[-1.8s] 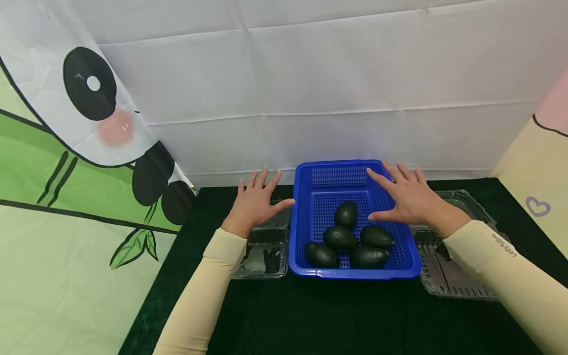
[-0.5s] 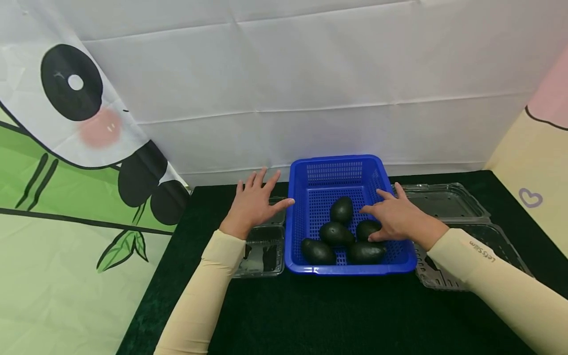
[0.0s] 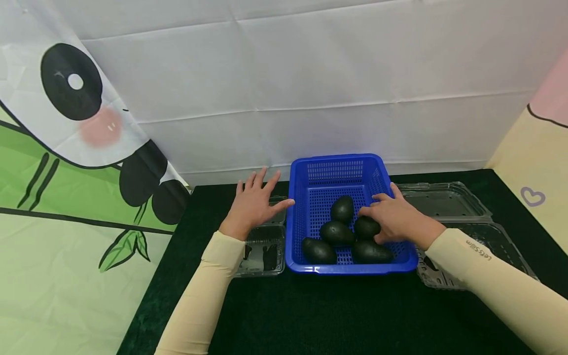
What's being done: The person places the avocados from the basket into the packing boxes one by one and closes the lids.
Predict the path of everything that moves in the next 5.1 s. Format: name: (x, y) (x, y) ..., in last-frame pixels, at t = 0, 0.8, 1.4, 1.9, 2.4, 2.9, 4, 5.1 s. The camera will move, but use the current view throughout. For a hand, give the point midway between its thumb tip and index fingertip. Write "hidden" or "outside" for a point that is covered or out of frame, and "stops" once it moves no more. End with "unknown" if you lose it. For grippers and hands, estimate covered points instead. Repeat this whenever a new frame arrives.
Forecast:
dark green avocado: (369, 228) (430, 206) (441, 236) (439, 250) (449, 248) stops
dark green avocado: (372, 253) (372, 253) (372, 253) (372, 253) (372, 253) (372, 253) (371, 254) (406, 207)
right hand: (357, 225) (416, 206) (425, 235) (424, 248) (421, 239) (404, 209) (351, 252) (388, 208)

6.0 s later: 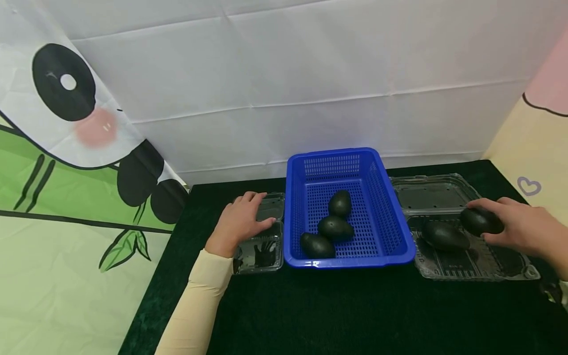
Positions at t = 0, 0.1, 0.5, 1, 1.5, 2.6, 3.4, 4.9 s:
dark green avocado: (482, 222) (480, 226) (479, 235) (482, 249) stops
dark green avocado: (335, 229) (335, 229) (335, 229) (335, 229) (335, 229) (329, 235) (329, 235) (422, 217)
right hand: (467, 222) (467, 226) (462, 226) (414, 193) (346, 201) (312, 233) (314, 236) (403, 219)

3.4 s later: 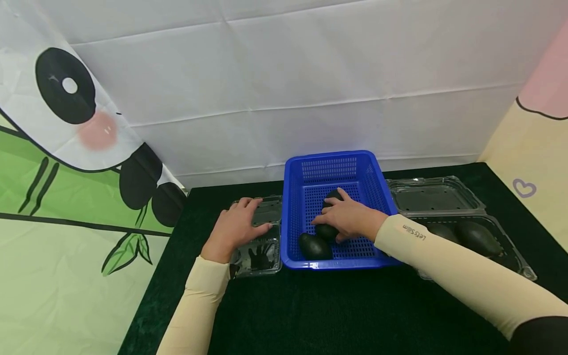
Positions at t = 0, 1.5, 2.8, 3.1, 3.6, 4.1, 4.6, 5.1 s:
dark green avocado: (330, 231) (420, 209) (444, 238) stops
left hand: (258, 212) (259, 213) (260, 211) (270, 207) (297, 212) (319, 225) (320, 239) (316, 246)
right hand: (316, 232) (401, 212) (423, 242) stops

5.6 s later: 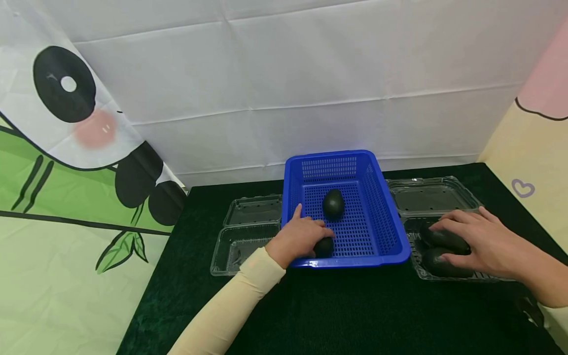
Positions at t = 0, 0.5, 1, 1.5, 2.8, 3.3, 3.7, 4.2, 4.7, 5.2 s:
dark green avocado: (319, 247) (313, 219) (278, 205) (251, 215) (258, 262) stops
left hand: (318, 244) (311, 221) (277, 206) (250, 217) (252, 216) (293, 198) (311, 195) (328, 193) (334, 191) (335, 199)

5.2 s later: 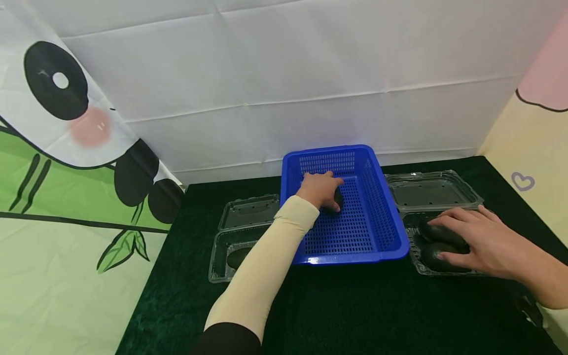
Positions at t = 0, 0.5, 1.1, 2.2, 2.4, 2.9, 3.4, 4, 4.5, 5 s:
dark green avocado: (333, 200) (333, 202) (332, 202) (299, 180) (277, 181) (249, 200) (251, 224) (261, 240) stops
left hand: (333, 195) (332, 204) (330, 206) (299, 188) (280, 186) (250, 203) (252, 222) (254, 226) stops
right hand: (422, 240) (424, 241) (425, 242) (425, 242) (427, 243) (427, 243) (425, 243) (425, 243) (428, 242) (442, 225)

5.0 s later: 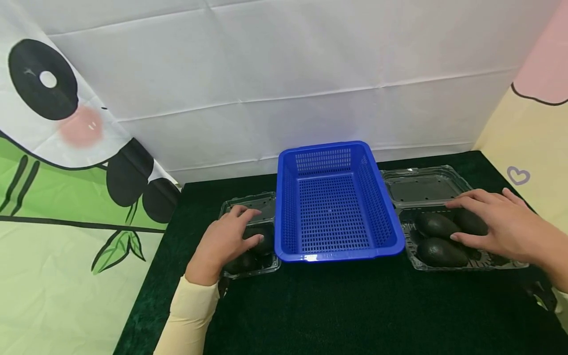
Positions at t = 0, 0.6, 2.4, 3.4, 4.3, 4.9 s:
large clear clamshell box lid: (428, 185) (428, 185) (426, 184) (437, 174) (449, 178) (466, 214)
right hand: (438, 221) (450, 190) (460, 191) (473, 186) (502, 183) (520, 184)

